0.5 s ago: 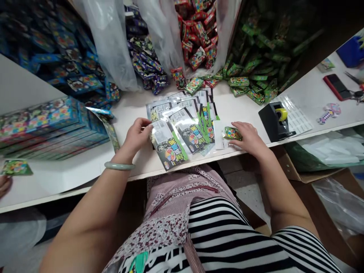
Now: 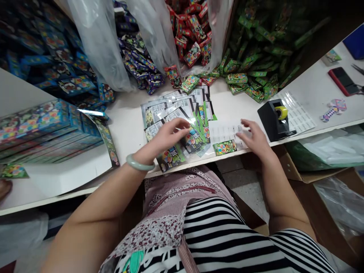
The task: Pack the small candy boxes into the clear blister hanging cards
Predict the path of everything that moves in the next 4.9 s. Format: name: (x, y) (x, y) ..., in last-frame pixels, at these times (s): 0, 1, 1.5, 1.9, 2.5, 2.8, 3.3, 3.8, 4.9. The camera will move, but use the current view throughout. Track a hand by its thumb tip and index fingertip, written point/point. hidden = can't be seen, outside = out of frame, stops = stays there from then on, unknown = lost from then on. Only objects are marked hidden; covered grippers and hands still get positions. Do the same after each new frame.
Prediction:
white sticker sheet: (226, 134) (206, 129) (195, 148) (193, 148) (193, 151) (191, 151) (190, 156) (190, 156) (229, 133)
left hand: (188, 130)/(188, 126) (195, 124)/(194, 113) (182, 131)/(179, 131) (183, 133)/(177, 135) (183, 134)/(181, 135) (187, 142)/(186, 140) (183, 140)/(182, 140) (184, 138)/(179, 142) (220, 127)/(219, 125)
right hand: (235, 136)/(237, 122) (223, 123)/(224, 115) (217, 130)/(216, 130) (211, 132)/(216, 135) (211, 134)/(215, 135) (201, 141)/(206, 139) (197, 141)/(203, 141) (199, 141)/(206, 142) (238, 131)/(237, 126)

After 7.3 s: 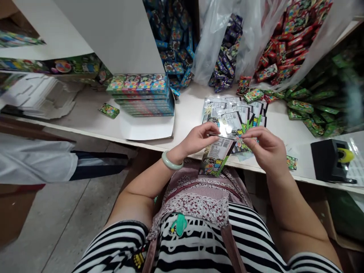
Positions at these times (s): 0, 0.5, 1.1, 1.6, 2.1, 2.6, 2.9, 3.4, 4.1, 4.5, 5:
printed hanging card in clear sleeve: (217, 155) (215, 158) (214, 161) (215, 162) (203, 133) (210, 127) (212, 131) (216, 130) (214, 130) (210, 130) (213, 132)
small green candy box: hidden hidden hidden hidden hidden (286, 113) (289, 114) (272, 123) (255, 128) (242, 130) (243, 131)
left hand: (219, 139)/(219, 135) (215, 142)/(218, 140) (222, 147)/(217, 141) (220, 148)/(218, 140) (191, 112)/(189, 107) (199, 127)/(191, 118) (199, 132)/(193, 122) (209, 136)/(209, 124) (214, 141)/(221, 118) (212, 143)/(217, 118) (212, 145)/(220, 119)
right hand: (241, 140)/(238, 140) (219, 138)/(220, 140) (221, 141)/(221, 142) (217, 142)/(219, 141) (276, 113)/(273, 107) (287, 120)/(290, 109) (292, 117)/(290, 115) (272, 131)/(271, 126) (258, 121)/(255, 119) (242, 139)/(247, 120) (247, 145)/(244, 121)

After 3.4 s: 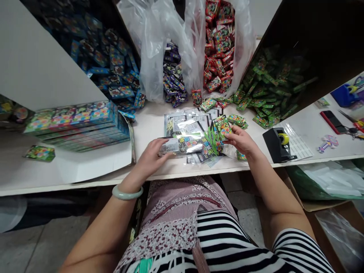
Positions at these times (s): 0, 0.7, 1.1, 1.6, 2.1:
printed hanging card in clear sleeve: (179, 145) (179, 145) (174, 146) (176, 148) (180, 154)
small green candy box: (224, 127) (214, 134) (206, 137) (200, 141) (207, 149)
left hand: (172, 152)/(171, 140) (182, 155)/(182, 132) (179, 159)/(177, 133) (179, 160)/(179, 134) (180, 166)/(184, 140)
right hand: (224, 134)/(225, 130) (215, 127)/(213, 125) (207, 146)/(207, 127) (207, 152)/(198, 132) (214, 157)/(199, 143)

